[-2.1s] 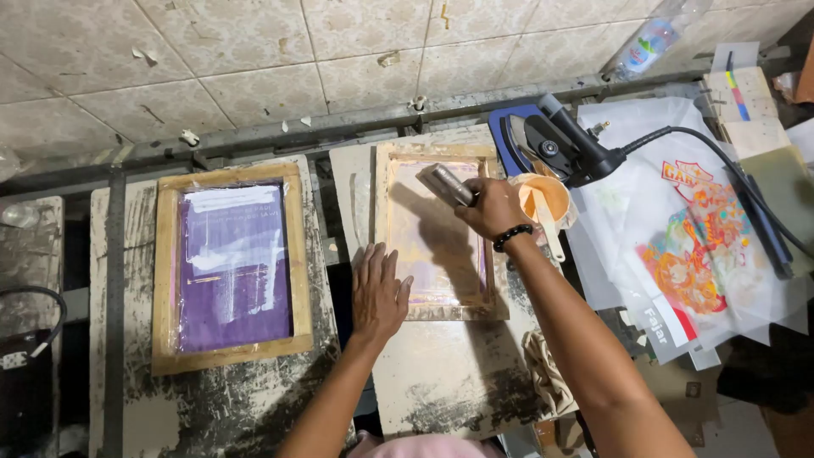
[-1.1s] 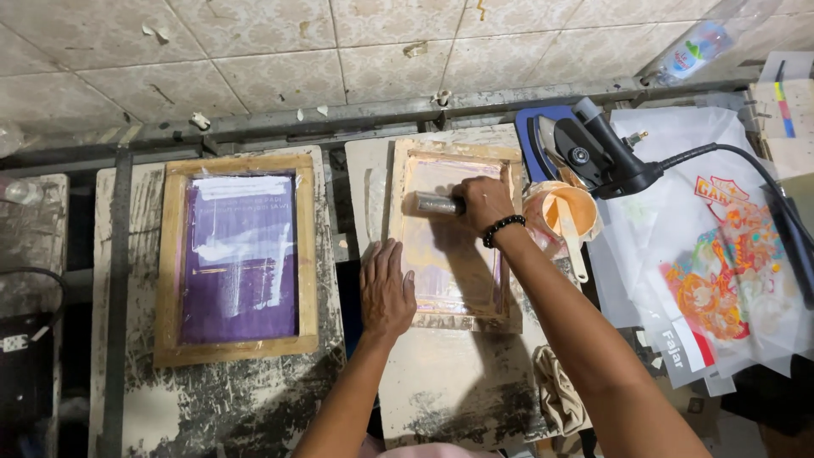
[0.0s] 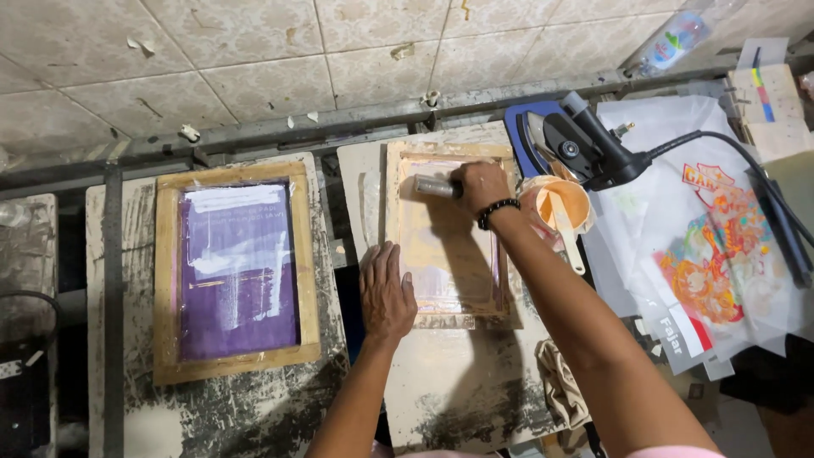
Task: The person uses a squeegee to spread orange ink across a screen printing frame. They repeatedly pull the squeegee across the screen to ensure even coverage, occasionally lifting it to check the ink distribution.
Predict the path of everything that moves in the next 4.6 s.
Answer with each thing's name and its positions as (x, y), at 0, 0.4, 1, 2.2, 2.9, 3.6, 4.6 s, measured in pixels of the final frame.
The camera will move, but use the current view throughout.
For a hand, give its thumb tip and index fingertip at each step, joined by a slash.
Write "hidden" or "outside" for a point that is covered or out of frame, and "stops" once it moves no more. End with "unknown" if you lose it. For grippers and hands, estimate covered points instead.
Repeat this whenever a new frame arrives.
metal-handled squeegee: (445, 187) (441, 254) (477, 231) (421, 272) (436, 274) (420, 262) (417, 260)
cream ink spatula: (566, 233) (566, 233) (566, 233) (566, 233) (585, 242) (514, 344) (513, 335)
left hand: (405, 274)/(398, 247) (403, 273)/(400, 246) (400, 275)/(397, 248) (423, 274)/(441, 275) (413, 250)/(392, 252) (396, 238)/(390, 255) (391, 232)/(389, 250)
right hand: (459, 194)/(457, 187) (458, 262)/(459, 258) (482, 251)/(485, 237) (594, 295)/(603, 287) (591, 257)/(605, 251) (568, 346)/(546, 331) (555, 344)/(542, 326)

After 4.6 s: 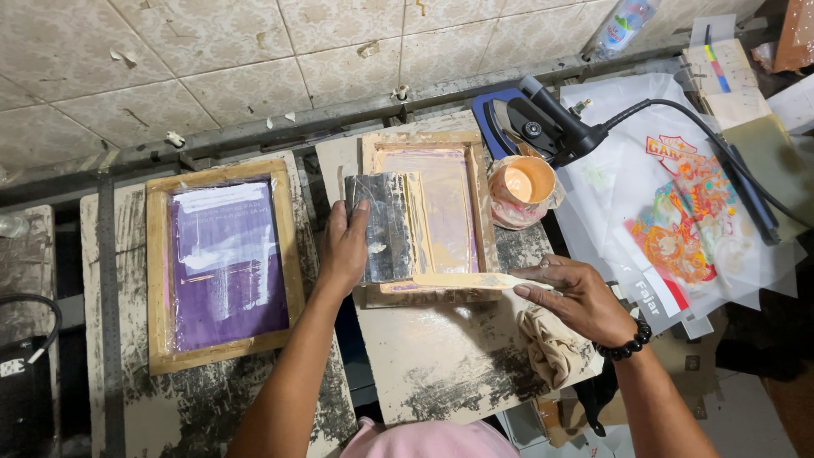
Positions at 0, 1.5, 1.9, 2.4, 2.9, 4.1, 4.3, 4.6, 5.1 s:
metal-handled squeegee: (388, 228) (382, 230) (387, 238) (389, 250) (381, 267) (383, 284) stops
cream ink spatula: (476, 281) (469, 274) (472, 253) (474, 224) (469, 188) (444, 204) (450, 207) (465, 224) (466, 225)
left hand: (360, 203)/(362, 222) (358, 204)/(340, 205) (363, 211)/(346, 213) (363, 223)/(347, 220) (353, 241)/(336, 237) (357, 260)/(337, 254) stops
right hand: (517, 287)/(504, 273) (508, 279)/(498, 260) (503, 263)/(499, 245) (501, 237)/(500, 219) (492, 214)/(500, 200) (456, 239)/(459, 249) (463, 253)/(462, 247) (479, 261)/(477, 252) (495, 256)/(485, 255)

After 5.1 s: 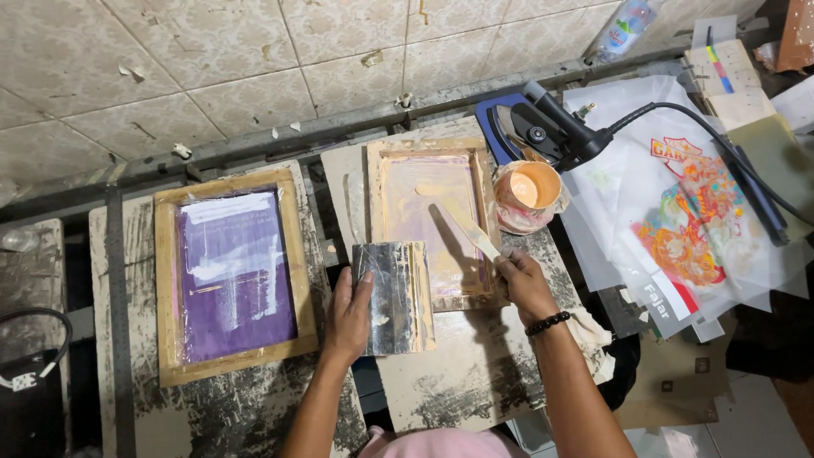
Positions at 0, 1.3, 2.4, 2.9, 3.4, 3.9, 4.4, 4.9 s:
metal-handled squeegee: (393, 298) (392, 291) (420, 272) (457, 220) (445, 174) (421, 196) (425, 200) (426, 187)
cream ink spatula: (472, 230) (462, 235) (537, 208) stops
left hand: (368, 273)/(347, 267) (367, 267)/(347, 263) (410, 266)/(390, 255) (431, 260)/(416, 256) (397, 262)/(379, 242) (392, 254)/(378, 236) (388, 256)/(382, 241) (388, 255)/(382, 242)
right hand: (502, 262)/(492, 260) (475, 289)/(468, 267) (435, 324)/(444, 269) (462, 253)/(475, 251) (454, 197)/(454, 195) (444, 205)/(437, 205) (435, 202)/(431, 199) (442, 180)/(445, 190)

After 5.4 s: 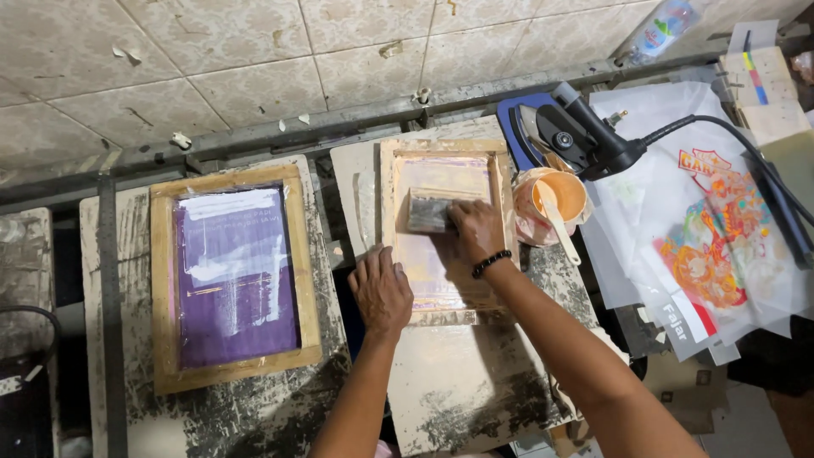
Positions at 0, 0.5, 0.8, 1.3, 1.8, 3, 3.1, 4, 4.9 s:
metal-handled squeegee: (441, 212) (436, 196) (439, 211) (445, 192) (441, 218) (440, 205) (439, 221) (442, 199) (439, 231)
right hand: (453, 215)/(448, 217) (457, 195)/(452, 196) (462, 214)/(459, 214) (465, 205)/(464, 194) (462, 222)/(461, 219) (450, 214)/(451, 207) (448, 229)/(450, 223) (460, 200)/(460, 202) (457, 231)/(456, 232)

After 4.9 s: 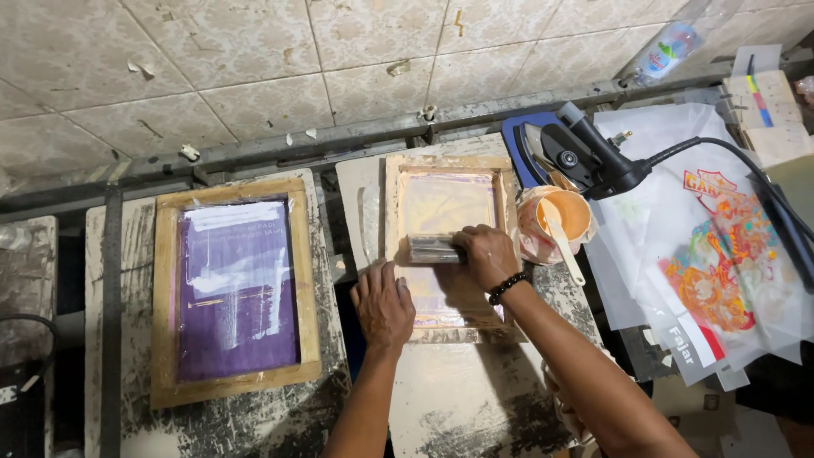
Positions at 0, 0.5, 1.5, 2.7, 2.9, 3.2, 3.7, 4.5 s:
metal-handled squeegee: (441, 249) (444, 254) (442, 251) (443, 252) (442, 203) (438, 240) (441, 237) (440, 256)
right hand: (459, 249)/(458, 251) (467, 255)/(463, 255) (457, 255)/(453, 255) (460, 254)/(460, 257) (467, 212)/(464, 207) (455, 244)/(454, 245) (447, 244)/(447, 243) (461, 257)/(462, 256)

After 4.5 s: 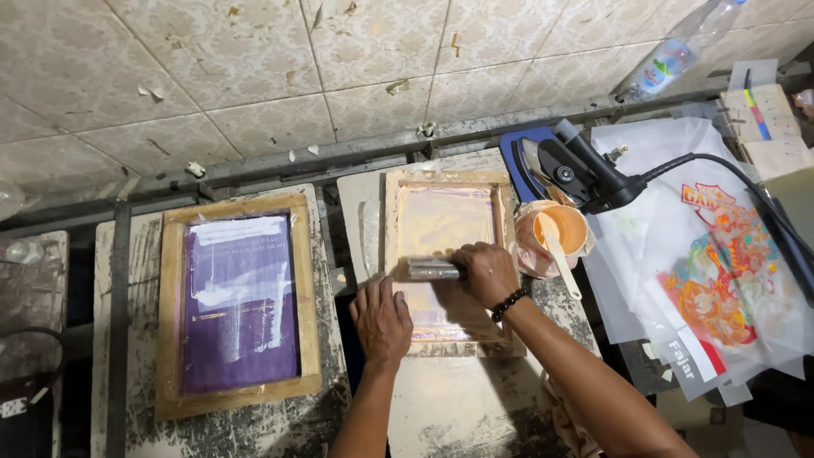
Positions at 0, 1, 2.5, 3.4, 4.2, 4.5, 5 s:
metal-handled squeegee: (439, 270) (436, 240) (444, 257) (435, 249) (440, 224) (436, 252) (439, 257)
right hand: (460, 271)/(461, 270) (456, 243)/(457, 245) (464, 263)/(462, 256) (453, 254)/(452, 254) (462, 227)/(458, 225) (451, 248)/(451, 254) (447, 261)/(447, 260)

